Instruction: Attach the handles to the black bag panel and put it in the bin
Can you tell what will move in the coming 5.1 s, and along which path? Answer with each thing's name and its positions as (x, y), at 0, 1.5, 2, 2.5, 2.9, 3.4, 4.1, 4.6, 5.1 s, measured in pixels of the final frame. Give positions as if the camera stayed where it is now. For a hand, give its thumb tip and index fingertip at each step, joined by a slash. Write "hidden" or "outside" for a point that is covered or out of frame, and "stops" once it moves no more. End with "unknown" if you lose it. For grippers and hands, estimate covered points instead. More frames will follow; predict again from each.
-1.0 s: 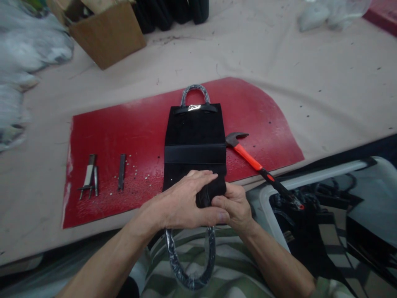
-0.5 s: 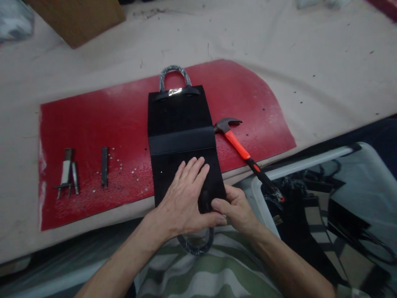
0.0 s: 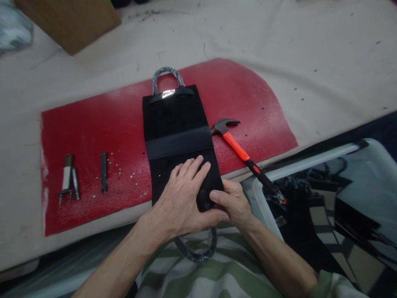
black bag panel with handles: (179, 144) (171, 152) (181, 164) (211, 155) (149, 135) (160, 136) (164, 144) stops
left hand: (223, 216)/(210, 165) (159, 191)/(167, 190) (130, 150)/(143, 143) (117, 180)/(118, 174) (162, 201)/(159, 193) (204, 244)/(208, 240) (172, 220)/(171, 210) (161, 209)/(160, 200) (152, 209)/(156, 207)
right hand: (211, 193)/(206, 194) (218, 193)/(216, 191) unknown

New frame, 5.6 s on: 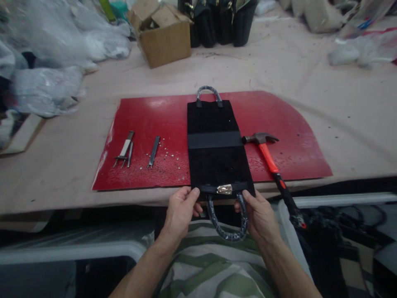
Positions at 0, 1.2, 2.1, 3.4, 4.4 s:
left hand: (198, 186)/(198, 196) (186, 196)/(197, 198) (190, 201)/(203, 192) (193, 200)/(203, 191) (213, 199)/(214, 176)
right hand: (240, 190)/(241, 190) (246, 194)/(235, 197) (242, 204)/(236, 203) (240, 203)/(234, 197) (220, 191)/(217, 181)

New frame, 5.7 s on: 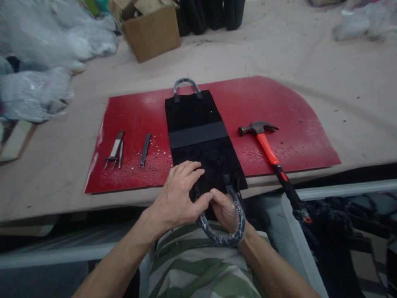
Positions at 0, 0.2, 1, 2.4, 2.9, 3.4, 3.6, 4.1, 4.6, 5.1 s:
dark metal punch tool: (145, 150) (145, 150) (145, 150) (140, 145) (179, 162) (182, 167) (182, 166) (183, 169) (183, 171) (185, 173)
left hand: (208, 193)/(206, 172) (207, 193)/(205, 171) (179, 162)/(180, 158) (149, 147)/(145, 152) (191, 167)/(184, 161) (194, 170)/(187, 166) (193, 168)/(187, 166) (194, 173)/(187, 167) (193, 174)/(187, 168) (195, 176)/(191, 169)
right hand: (211, 187)/(205, 183) (207, 186)/(203, 188) (207, 185)/(204, 199) (207, 184)/(204, 200) (206, 183)/(202, 198) (206, 184)/(204, 201) stops

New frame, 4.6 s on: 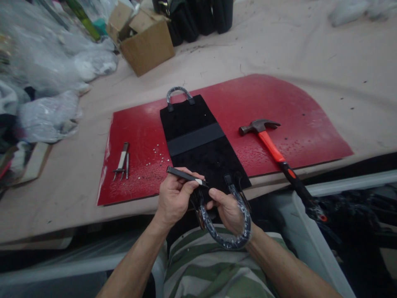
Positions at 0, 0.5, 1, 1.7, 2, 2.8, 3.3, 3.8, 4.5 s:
black bag panel with handles: (197, 141) (197, 141) (195, 143) (193, 144) (194, 141) (195, 141) (192, 131) (193, 132) (190, 131)
dark metal punch tool: (187, 177) (189, 179) (185, 177) (185, 177) (181, 176) (183, 177) (183, 162) (188, 168) (193, 167)
left hand: (197, 180)/(190, 174) (199, 181)/(195, 175) (196, 180)/(190, 175) (196, 181)/(192, 176) (193, 180)/(187, 174) (195, 180)/(191, 175) (192, 168)/(192, 164) (196, 172)/(198, 169) (198, 170)/(200, 166)
right hand: (210, 188)/(208, 205) (210, 190)/(208, 206) (208, 196)/(214, 214) (207, 195)/(212, 211) (205, 195)/(210, 211) (205, 193)/(208, 210) (198, 188)/(194, 195) (207, 187)/(210, 204) (252, 187)/(248, 190)

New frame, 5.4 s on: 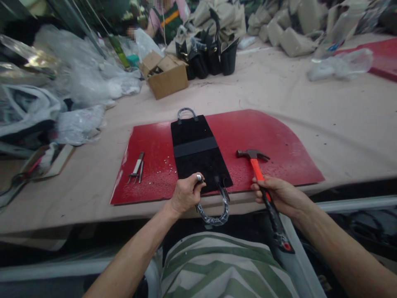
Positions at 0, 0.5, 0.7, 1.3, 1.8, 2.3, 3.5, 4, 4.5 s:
dark metal punch tool: (200, 178) (202, 178) (202, 177) (202, 177) (201, 177) (194, 176) (185, 179) (184, 172) (186, 174)
claw hammer with orange and black handle: (263, 188) (262, 180) (249, 181) (240, 185) (256, 173) stops
left hand: (203, 183)/(205, 180) (203, 183)/(204, 180) (203, 183)/(204, 181) (203, 183)/(205, 180) (203, 182)/(204, 179) (200, 180)/(201, 177) (193, 181)/(193, 179) (192, 175)/(189, 172) (194, 177)/(191, 174)
right hand: (258, 182)/(255, 181) (255, 185)/(264, 198) (247, 186)/(261, 199) (250, 187)/(255, 197) (250, 173)/(254, 178) (221, 194)/(223, 203) (215, 201)/(213, 198) (216, 199)/(214, 197) (205, 193)/(201, 204)

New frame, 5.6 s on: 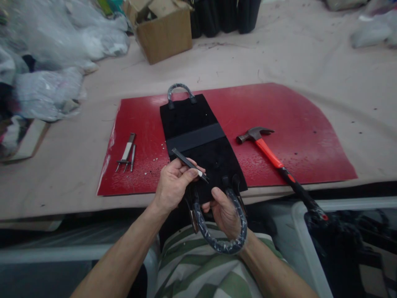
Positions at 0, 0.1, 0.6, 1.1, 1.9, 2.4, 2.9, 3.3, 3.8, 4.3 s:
black bag panel with handles: (196, 140) (196, 140) (196, 141) (196, 141) (193, 140) (191, 142) (188, 141) (187, 140) (188, 145) (189, 148)
left hand: (200, 169)/(195, 164) (200, 169)/(195, 164) (204, 167)/(198, 163) (203, 171)/(198, 166) (203, 164)/(197, 164) (203, 161)/(199, 165) (198, 163)/(193, 162) (198, 167)/(193, 165) (202, 166)/(195, 164) (203, 168)/(197, 167)
right hand: (211, 187)/(204, 192) (211, 187)/(203, 193) (211, 187)/(204, 195) (210, 188)/(204, 194) (210, 191)/(207, 206) (212, 190)/(209, 210) (212, 187)/(209, 207) (210, 187)/(208, 206) (212, 191)/(208, 203) (213, 195)/(213, 208)

